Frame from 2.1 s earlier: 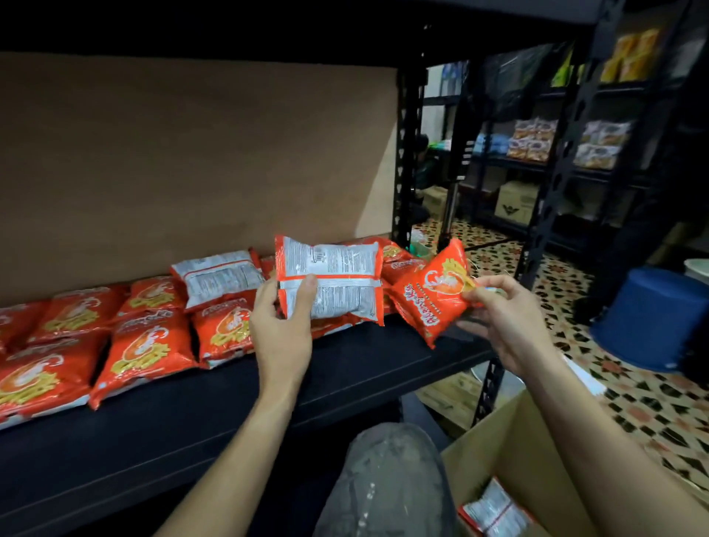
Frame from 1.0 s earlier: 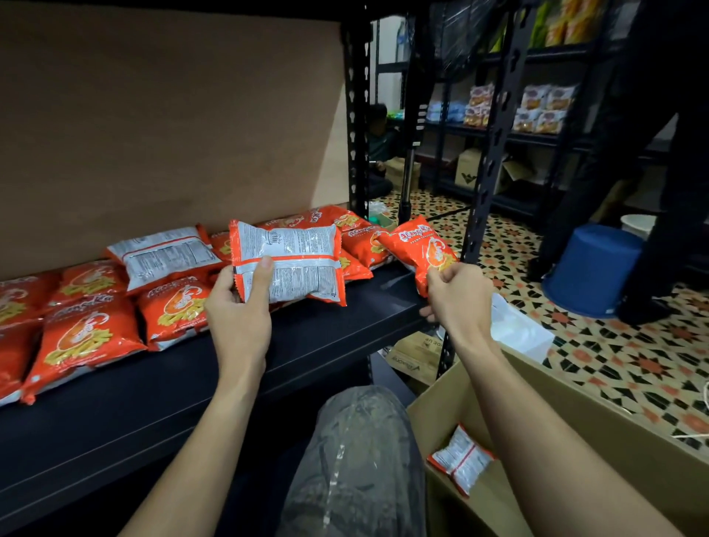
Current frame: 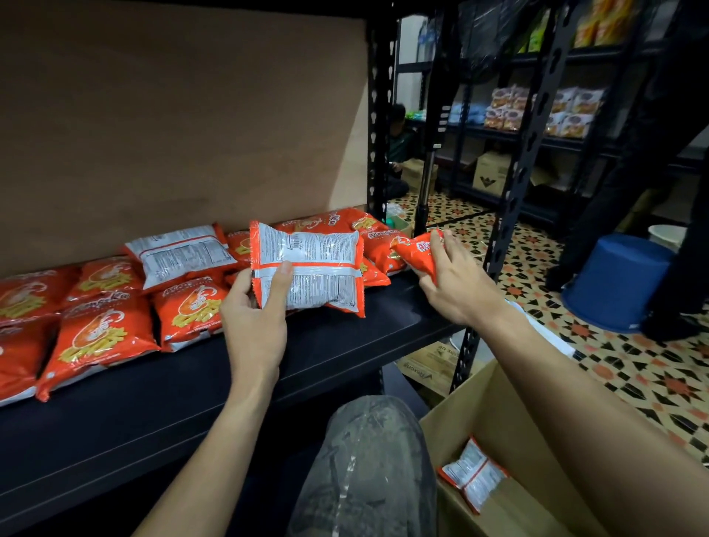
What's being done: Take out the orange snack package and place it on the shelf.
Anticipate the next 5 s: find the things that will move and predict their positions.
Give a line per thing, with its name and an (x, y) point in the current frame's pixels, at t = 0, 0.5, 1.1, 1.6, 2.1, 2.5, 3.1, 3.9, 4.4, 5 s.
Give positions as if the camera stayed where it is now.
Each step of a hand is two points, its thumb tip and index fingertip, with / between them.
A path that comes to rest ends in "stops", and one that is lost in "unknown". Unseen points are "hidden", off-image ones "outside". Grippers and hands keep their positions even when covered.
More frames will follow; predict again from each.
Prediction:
orange snack packet: (421, 254) (411, 258) (413, 258) (420, 271) (443, 268) stops
orange snack packet: (308, 269) (298, 267) (301, 265) (307, 260) (334, 298) (358, 269) (373, 277) (365, 303) (357, 305) (358, 306)
left hand: (285, 263)/(286, 261) (283, 264)/(284, 259) (285, 262)/(285, 255) (294, 267)/(291, 236) (308, 279)/(320, 260) (354, 274)/(322, 246) (341, 253)/(340, 236) (347, 249)/(351, 249) (345, 250)/(349, 240) (310, 234)/(317, 220)
right hand: (422, 269)/(438, 229) (405, 271)/(427, 233) (405, 271)/(424, 236) (408, 214)/(393, 232) (364, 268)/(358, 274) (393, 248)/(395, 257) (416, 263)/(429, 243) (370, 305)/(377, 281) (362, 297)/(368, 277) (361, 296)/(373, 272)

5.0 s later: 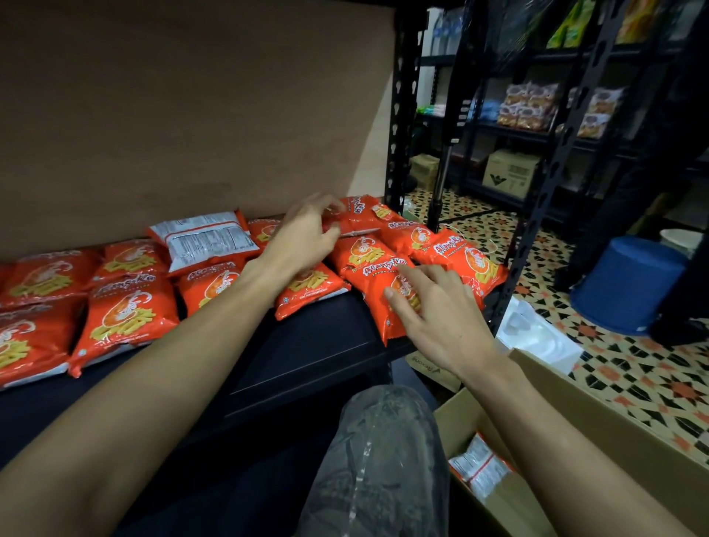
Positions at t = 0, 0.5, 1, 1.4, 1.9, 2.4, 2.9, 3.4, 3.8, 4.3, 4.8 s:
orange snack packet: (393, 296) (396, 294) (389, 320) (389, 320) (389, 320) (389, 320) (389, 320) (389, 320) (389, 320) (389, 320) (393, 298)
orange snack packet: (349, 214) (345, 202) (297, 247) (292, 321) (274, 337) (278, 355) (290, 340) (297, 338) (292, 332) (310, 347) (336, 335)
left hand: (335, 225)/(343, 210) (325, 213)/(318, 198) (331, 272)/(307, 251) (274, 259)/(276, 251) (275, 275)/(276, 258) (279, 275)/(275, 257) (303, 257)/(307, 251) (306, 268)/(308, 245) (307, 263)/(307, 247) (319, 286)/(320, 264) (316, 285)/(329, 289)
right hand: (389, 288)/(399, 264) (392, 270)/(396, 267) (329, 233)/(342, 237) (331, 269)/(359, 239) (321, 291)/(335, 258) (299, 333)/(309, 287) (313, 325)/(311, 285) (314, 327)/(309, 287) (301, 324)/(304, 281) (306, 315)/(321, 286) (377, 290)/(386, 267)

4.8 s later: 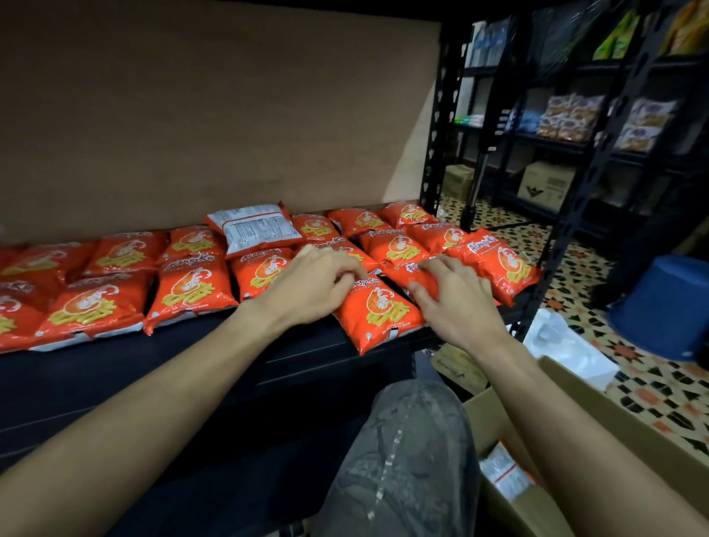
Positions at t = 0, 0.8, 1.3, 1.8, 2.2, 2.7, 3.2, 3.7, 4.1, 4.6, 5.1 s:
orange snack packet: (430, 281) (432, 274) (425, 274) (433, 277) (428, 263) (423, 263) (404, 252) (443, 274) stops
orange snack packet: (377, 311) (375, 290) (383, 293) (383, 294) (379, 293) (378, 292) (372, 293) (372, 293) (372, 293) (372, 293) (356, 290)
orange snack packet: (254, 228) (254, 228) (254, 228) (254, 228) (254, 228) (254, 228) (262, 224) (252, 184) (271, 244) (268, 298) (278, 297)
left hand: (357, 271)/(367, 277) (389, 301)/(375, 244) (391, 302)/(381, 249) (391, 293)/(380, 241) (375, 285)/(368, 247) (375, 287)/(366, 244) (274, 235)/(248, 204) (235, 190)/(228, 206) (233, 226)/(263, 258) (251, 273)/(221, 244) (277, 271)/(247, 227)
right hand: (412, 280)/(420, 262) (423, 268)/(438, 246) (415, 268)/(433, 245) (419, 269)/(436, 249) (424, 263)/(442, 235) (413, 265)/(432, 242) (391, 238)/(406, 224) (354, 236)/(365, 216) (315, 236)/(314, 210) (345, 244)/(346, 224) (351, 278)/(361, 252)

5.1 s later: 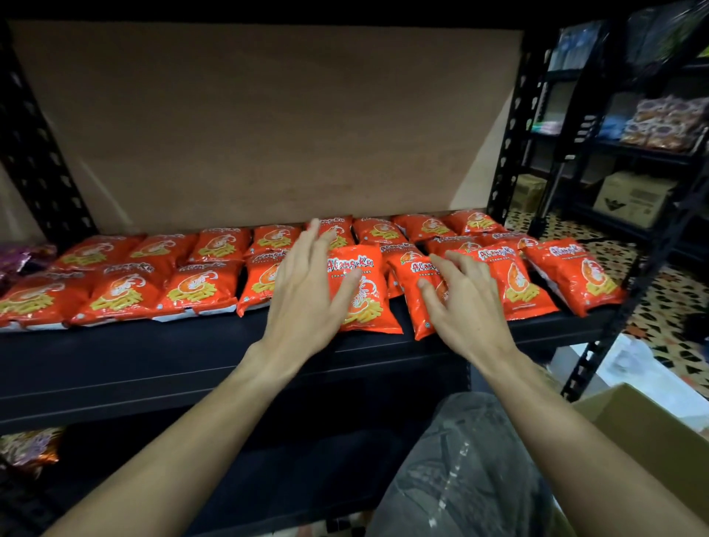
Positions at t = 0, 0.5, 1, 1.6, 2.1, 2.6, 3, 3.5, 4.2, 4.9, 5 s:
orange snack packet: (359, 290) (368, 303) (372, 304) (375, 309) (361, 309) stops
orange snack packet: (567, 501) (567, 501) (567, 501) (567, 501) (567, 501) (567, 501) (567, 501) (575, 512) (540, 534) outside outside
left hand: (357, 267)/(333, 226) (384, 298)/(360, 254) (384, 295)/(356, 252) (386, 272)/(369, 247) (601, 385)/(594, 378) outside/(610, 527) outside/(608, 527) (602, 527)/(589, 509) outside/(579, 520) outside outside
right hand: (423, 279)/(433, 255) (420, 282)/(429, 260) (415, 280)/(424, 260) (441, 278)/(446, 266) (617, 378)/(618, 369) outside outside outside outside outside outside

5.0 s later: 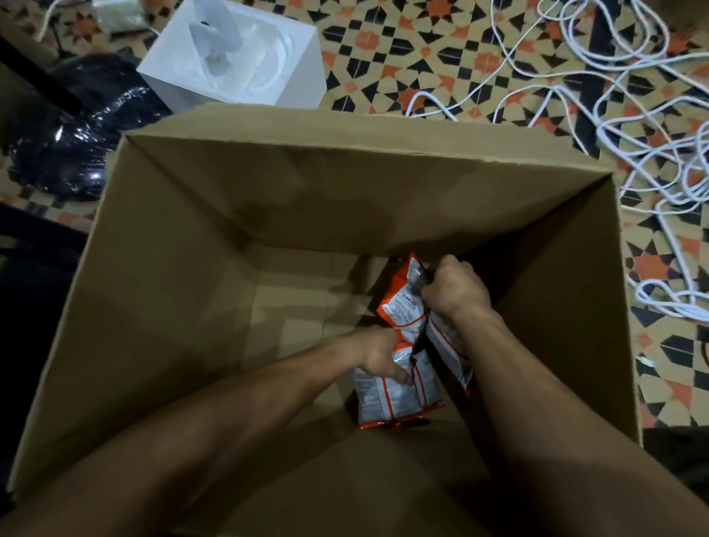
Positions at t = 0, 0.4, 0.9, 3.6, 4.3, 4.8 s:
orange snack packet: (383, 390) (289, 357) (115, 496) hidden hidden hidden
orange snack packet: (424, 385) (301, 322) hidden hidden hidden hidden
orange snack packet: (405, 298) (358, 286) (135, 251) hidden hidden hidden
orange snack packet: (450, 350) (412, 352) (320, 492) hidden hidden hidden
left hand: (410, 383)/(407, 352) (307, 348)/(287, 335) outside unknown
right hand: (425, 282)/(441, 269) (378, 279)/(375, 267) (170, 257)/(109, 232) unknown

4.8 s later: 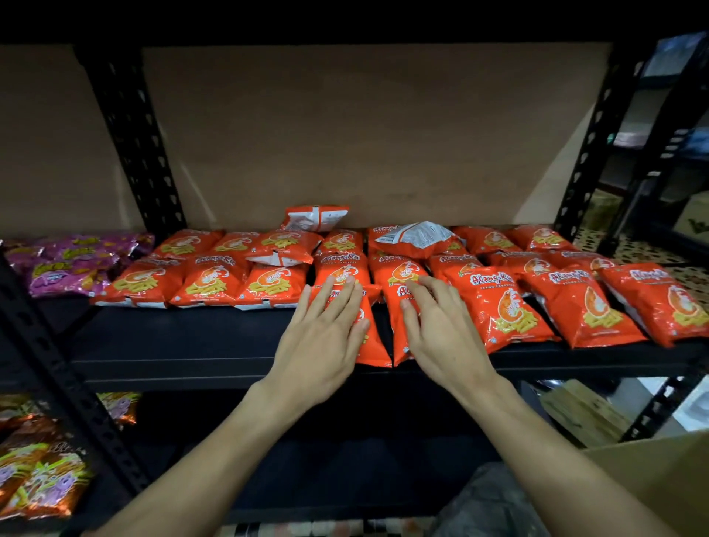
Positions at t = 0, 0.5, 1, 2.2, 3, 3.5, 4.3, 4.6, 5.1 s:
orange snack packet: (282, 247) (282, 247) (282, 247) (272, 255) (274, 314) (282, 316) (281, 316) (281, 320) (260, 332)
left hand: (365, 318)/(361, 277) (376, 317)/(365, 267) (371, 307)/(360, 276) (263, 280)/(260, 250) (274, 314)/(274, 285) (290, 311)/(281, 274) (293, 307)/(283, 270) (296, 302)/(289, 275) (316, 244)/(299, 236)
right hand: (405, 303)/(409, 284) (401, 302)/(405, 286) (402, 298)/(408, 283) (396, 278)/(400, 274) (387, 302)/(402, 280) (363, 319)/(390, 277) (369, 308)/(392, 274) (376, 302)/(396, 273) (400, 254)/(418, 238)

